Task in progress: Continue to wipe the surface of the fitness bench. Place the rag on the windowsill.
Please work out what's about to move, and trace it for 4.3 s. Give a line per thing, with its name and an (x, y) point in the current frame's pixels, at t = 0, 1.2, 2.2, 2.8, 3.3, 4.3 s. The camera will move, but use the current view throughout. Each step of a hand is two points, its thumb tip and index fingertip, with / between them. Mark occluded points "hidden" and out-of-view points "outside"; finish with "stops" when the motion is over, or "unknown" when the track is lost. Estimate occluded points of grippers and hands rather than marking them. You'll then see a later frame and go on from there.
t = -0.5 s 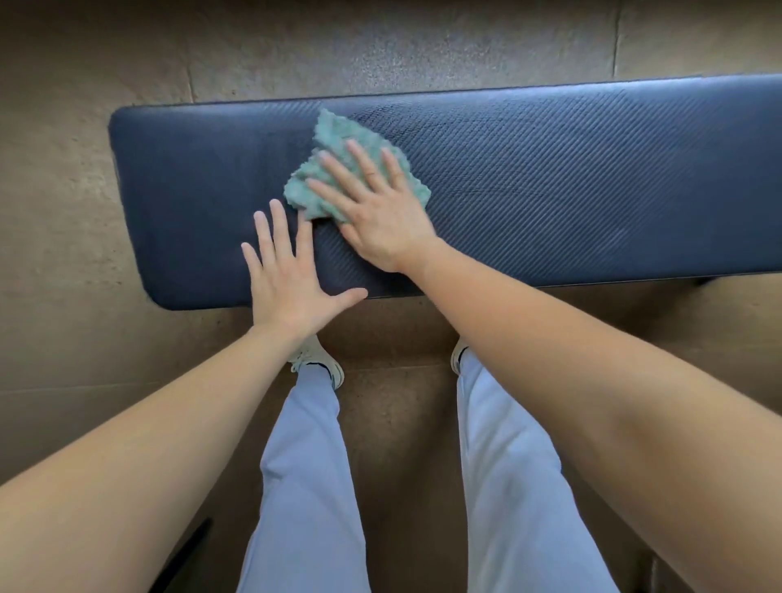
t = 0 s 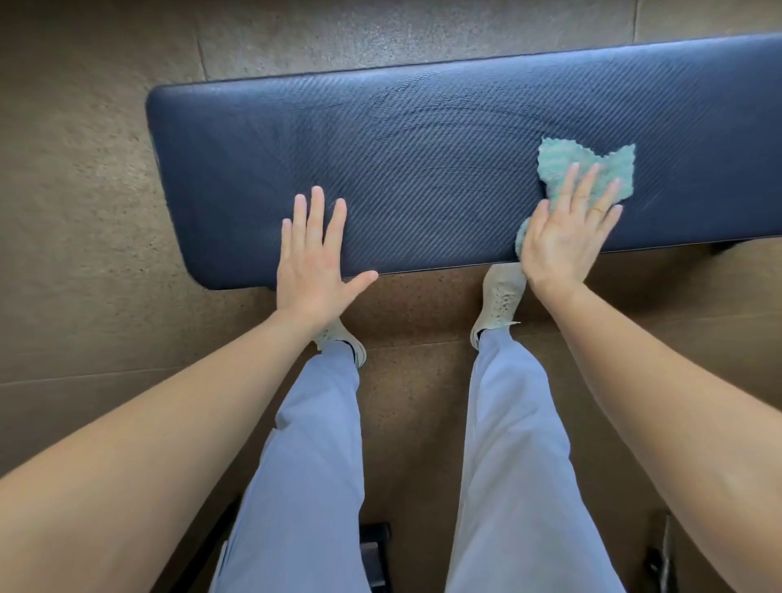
light green cleaning rag: (582, 183) (230, 124) (236, 206) (374, 101) (206, 280) hidden
left hand: (376, 266)/(336, 197) (234, 261)/(162, 197) (214, 308)/(186, 258) (197, 326)/(202, 305) (145, 336)/(136, 303) unknown
right hand: (548, 202)/(578, 169) (183, 143)/(180, 96) (218, 257)/(208, 211) (354, 135)/(370, 86) (192, 326)/(203, 322) unknown

